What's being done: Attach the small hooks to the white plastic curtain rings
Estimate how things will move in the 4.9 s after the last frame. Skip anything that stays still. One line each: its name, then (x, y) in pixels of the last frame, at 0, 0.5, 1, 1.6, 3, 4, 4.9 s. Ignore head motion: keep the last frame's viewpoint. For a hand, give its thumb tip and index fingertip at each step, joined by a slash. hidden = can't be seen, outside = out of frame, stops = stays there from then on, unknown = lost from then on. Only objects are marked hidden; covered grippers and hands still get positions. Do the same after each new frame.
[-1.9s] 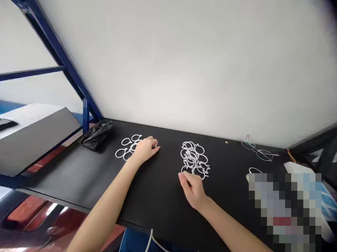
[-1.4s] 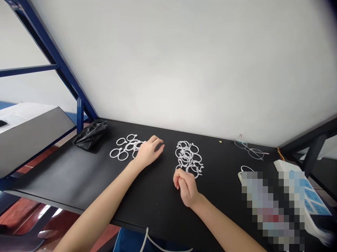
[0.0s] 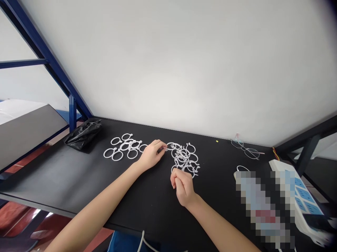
white plastic curtain ring: (171, 146) (166, 148) (165, 147) (165, 150) (169, 157) (166, 153) (170, 161)
left hand: (164, 148)/(167, 149) (161, 149)/(164, 150) (159, 148)/(161, 149) (157, 152)/(161, 154) (160, 155)/(164, 158) (158, 154)/(161, 155) (169, 157)/(169, 156)
right hand: (175, 176)/(174, 187) (177, 177)/(175, 188) (176, 176)/(176, 188) (180, 169)/(175, 176) (175, 162)/(173, 152) (176, 161)/(179, 148) (171, 167)/(169, 162)

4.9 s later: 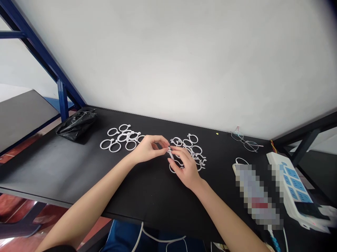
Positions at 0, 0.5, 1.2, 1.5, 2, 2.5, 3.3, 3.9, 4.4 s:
white plastic curtain ring: (171, 153) (172, 155) (169, 160) (168, 160) (170, 156) stops
left hand: (170, 149)/(169, 147) (172, 153)/(172, 152) (173, 158)/(171, 155) (172, 156)/(168, 152) (174, 154)/(174, 150) (175, 150)/(177, 150) stops
right hand: (171, 159)/(169, 154) (175, 156)/(173, 160) (172, 158)/(171, 162) (173, 157)/(171, 158) (175, 154)/(174, 155) (177, 153)/(174, 152) (178, 153)/(173, 154) stops

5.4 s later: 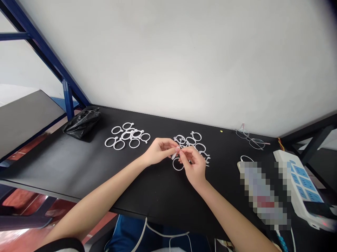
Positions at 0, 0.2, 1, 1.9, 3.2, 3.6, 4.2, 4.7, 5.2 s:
white plastic curtain ring: (175, 154) (175, 154) hidden hidden (145, 136) stops
white plastic curtain ring: hidden hidden hidden hidden hidden (187, 144) (181, 143) stops
left hand: (179, 150)/(179, 150) (179, 150)/(179, 150) (157, 127)/(157, 129) (151, 133)/(151, 135) (170, 150)/(173, 147) (170, 149)/(172, 146) (175, 155)/(176, 147) (175, 148)/(176, 143) (175, 150)/(177, 140)
right hand: (181, 152)/(179, 153) (180, 152)/(179, 153) (179, 154)/(176, 155) (178, 155)/(175, 155) (183, 147)/(181, 141) (188, 145)/(185, 140) (184, 150)/(182, 139) (181, 152)/(179, 142) (180, 153)/(175, 150)

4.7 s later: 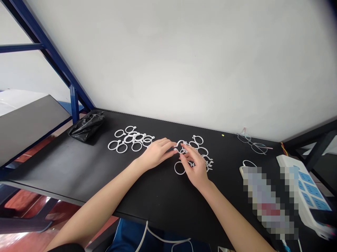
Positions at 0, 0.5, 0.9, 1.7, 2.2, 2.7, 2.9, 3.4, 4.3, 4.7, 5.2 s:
white plastic curtain ring: (181, 146) (183, 147) (182, 149) (179, 150) (177, 148) (177, 148) (176, 148) (173, 149) (171, 152) stops
left hand: (176, 152)/(177, 147) (177, 153)/(179, 144) (181, 159)/(182, 146) (180, 157)/(180, 149) (179, 154)/(181, 143) (179, 155)/(181, 145) (180, 155)/(181, 147) (179, 157)/(180, 147) (181, 157)/(177, 155) (181, 156)/(176, 159) (181, 160)/(176, 158)
right hand: (183, 156)/(181, 145) (182, 157)/(176, 153) (179, 159)/(173, 155) (177, 161)/(173, 158) (183, 156)/(182, 149) (185, 153)/(182, 147) (185, 153)/(182, 149) (181, 156)/(181, 155) (180, 159)/(179, 164) (179, 161)/(178, 166) (179, 161)/(178, 168)

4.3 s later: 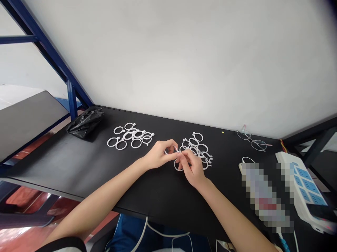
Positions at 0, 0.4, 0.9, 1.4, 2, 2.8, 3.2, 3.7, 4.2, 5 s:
white plastic curtain ring: (171, 149) (170, 150) (170, 150) (170, 150) (170, 150) (168, 146) (146, 126) hidden hidden (139, 126)
white plastic curtain ring: (179, 165) (179, 165) (179, 165) (179, 165) (179, 165) (179, 165) hidden hidden hidden (171, 158)
left hand: (181, 154)/(176, 151) (181, 152)/(176, 156) (181, 156)/(176, 154) (182, 156)/(176, 155) (181, 156)/(176, 156) (180, 149)/(177, 149) (154, 120)/(151, 126) (140, 126)/(141, 125) (142, 122)/(139, 119) (163, 131)/(165, 130)
right hand: (180, 156)/(179, 161) (179, 158)/(178, 162) (179, 158)/(178, 164) (178, 158)/(177, 164) (179, 158)/(177, 166) (177, 159)/(175, 165) (171, 163)/(172, 166) (171, 163)/(173, 168) (171, 168)/(168, 167) (175, 163)/(168, 164)

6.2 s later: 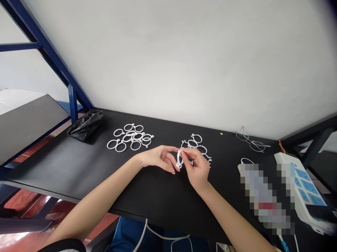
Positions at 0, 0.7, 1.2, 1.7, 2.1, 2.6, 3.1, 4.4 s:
white plastic curtain ring: (180, 158) (180, 158) (179, 156) (182, 156) (176, 157) (175, 159) (176, 159) (173, 152)
left hand: (174, 171)/(184, 154) (179, 168)/(185, 155) (179, 163)/(183, 150) (179, 157)/(184, 158) (178, 154)/(180, 153) (178, 153)/(179, 155) (178, 153)/(178, 155) (176, 147)/(175, 147)
right hand: (184, 155)/(183, 153) (184, 155)/(182, 153) (182, 155)/(181, 152) (182, 154)/(180, 153) (178, 154)/(177, 155) (178, 155)/(176, 157) (178, 155)/(176, 157) (179, 155)/(177, 153)

